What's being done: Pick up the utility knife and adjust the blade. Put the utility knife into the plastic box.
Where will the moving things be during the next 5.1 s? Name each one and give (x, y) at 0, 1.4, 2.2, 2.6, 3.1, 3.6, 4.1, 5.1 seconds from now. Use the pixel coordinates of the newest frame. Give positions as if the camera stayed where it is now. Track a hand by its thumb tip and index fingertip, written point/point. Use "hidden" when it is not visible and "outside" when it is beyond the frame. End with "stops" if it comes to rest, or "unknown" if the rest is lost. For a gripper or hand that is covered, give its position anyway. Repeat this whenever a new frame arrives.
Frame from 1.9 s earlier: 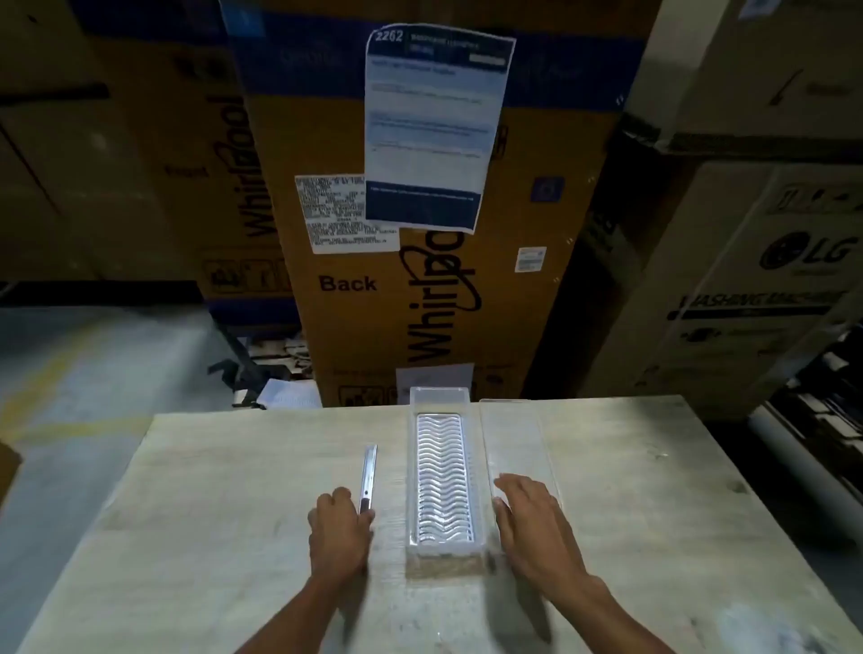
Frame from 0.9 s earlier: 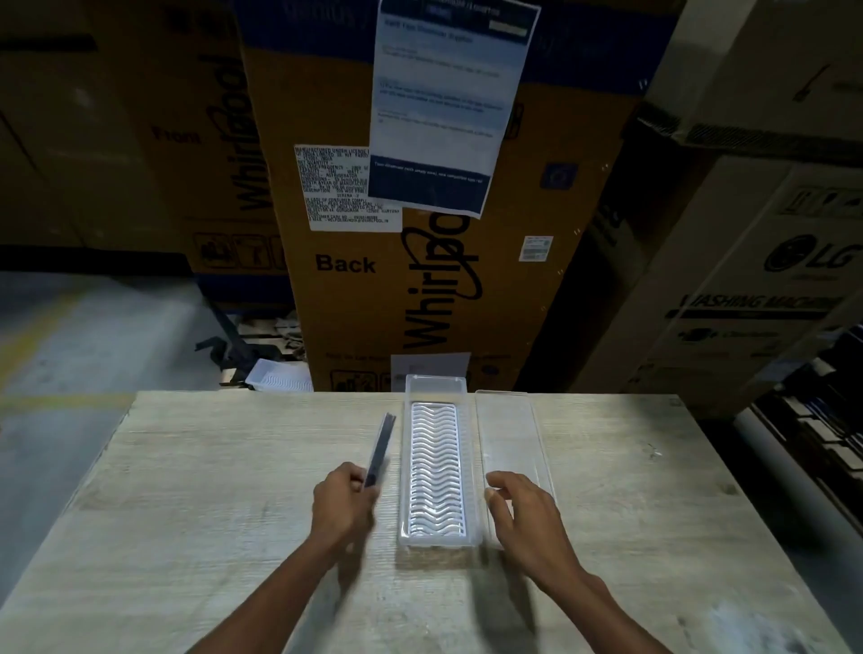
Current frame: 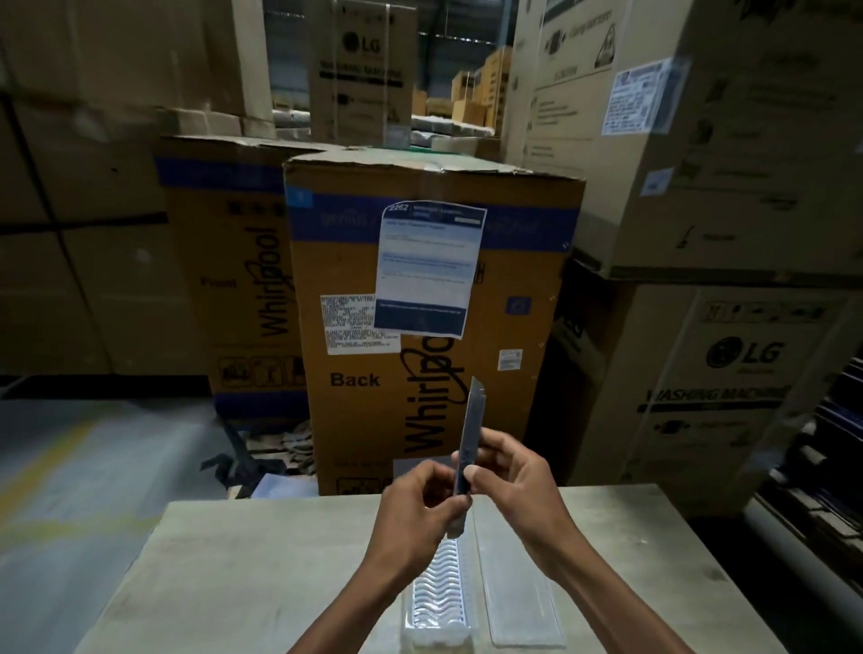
silver utility knife with black slider: (467, 458) (525, 314) (518, 296) (502, 275) (495, 282) (464, 327) (458, 382) (439, 548)
left hand: (464, 495)/(465, 481) (519, 403)/(514, 384) (521, 366)/(515, 344) (517, 317)/(513, 292) (492, 293)/(499, 301) (470, 340)/(472, 347) (459, 391)/(464, 407) (402, 445)/(370, 388)
right hand: (466, 468)/(467, 431) (531, 274)/(548, 200) (517, 290)/(535, 213) (503, 315)/(523, 235) (495, 332)/(527, 243) (467, 390)/(477, 348) (462, 447)/(466, 405) (438, 575)/(440, 571)

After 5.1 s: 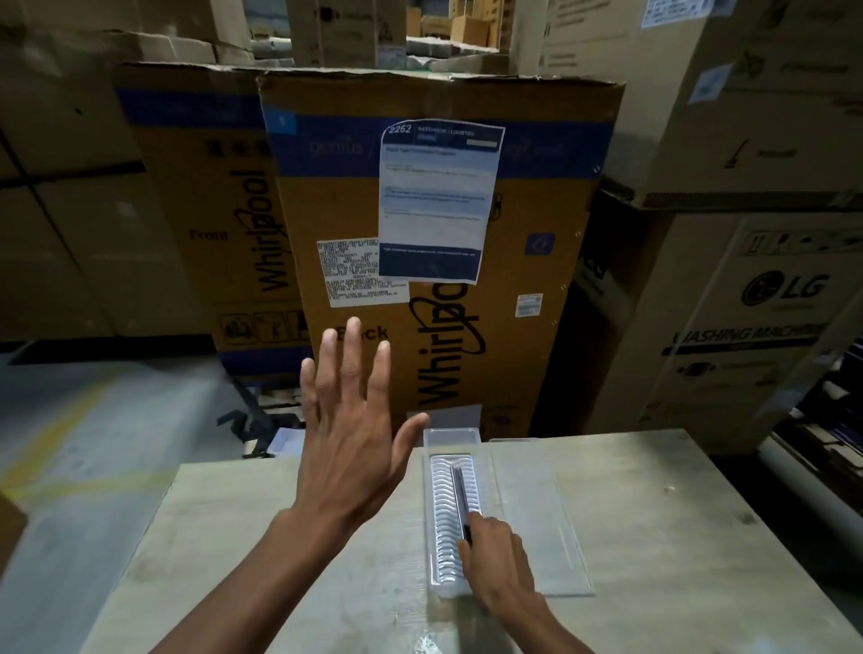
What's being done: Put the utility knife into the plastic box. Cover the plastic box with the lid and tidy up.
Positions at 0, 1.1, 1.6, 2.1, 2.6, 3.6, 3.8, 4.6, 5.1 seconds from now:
silver utility knife with black slider: (462, 506) (456, 510) (457, 524) stops
translucent plastic lid: (538, 514) (538, 514) (538, 514) (536, 508) (557, 481) (471, 511) stops
left hand: (422, 409)/(380, 344) (407, 438)/(376, 387) (422, 448)/(394, 399) (414, 489)/(401, 453) (433, 515)/(432, 489) (431, 515)/(435, 490) (430, 512)/(436, 492) (441, 545)/(427, 494) (437, 555)/(430, 505)
right hand: (463, 534)/(464, 528) (461, 538)/(457, 514) (506, 472)/(504, 475) (498, 536)/(515, 521) (561, 466)/(571, 436) (481, 507)/(491, 478) (460, 520)/(488, 480) (459, 538)/(490, 490) (506, 583)/(494, 503)

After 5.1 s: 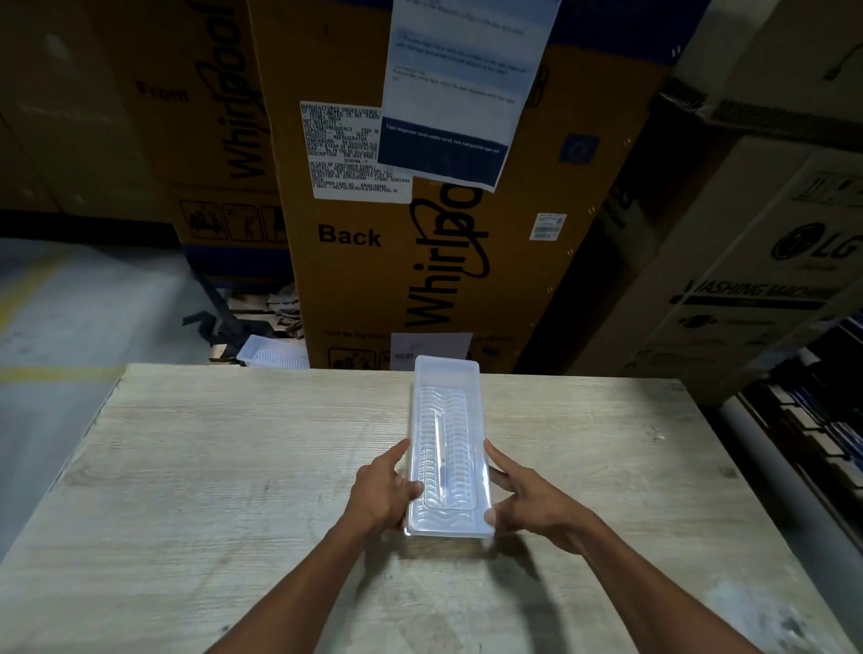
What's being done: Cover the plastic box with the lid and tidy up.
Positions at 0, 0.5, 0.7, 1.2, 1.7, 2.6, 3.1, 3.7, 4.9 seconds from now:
left hand: (418, 486)/(414, 434) (424, 483)/(417, 432) (414, 516)/(415, 434) (417, 515)/(417, 432) (417, 516)/(418, 433) (421, 437)/(420, 371) (421, 443)/(425, 364) (416, 440)/(458, 358) (433, 512)/(430, 458)
right hand: (491, 522)/(485, 439) (489, 516)/(489, 440) (485, 513)/(489, 439) (484, 511)/(487, 439) (482, 525)/(485, 447) (479, 475)/(471, 422) (479, 473)/(470, 417) (477, 470)/(471, 416) (481, 480)/(472, 434)

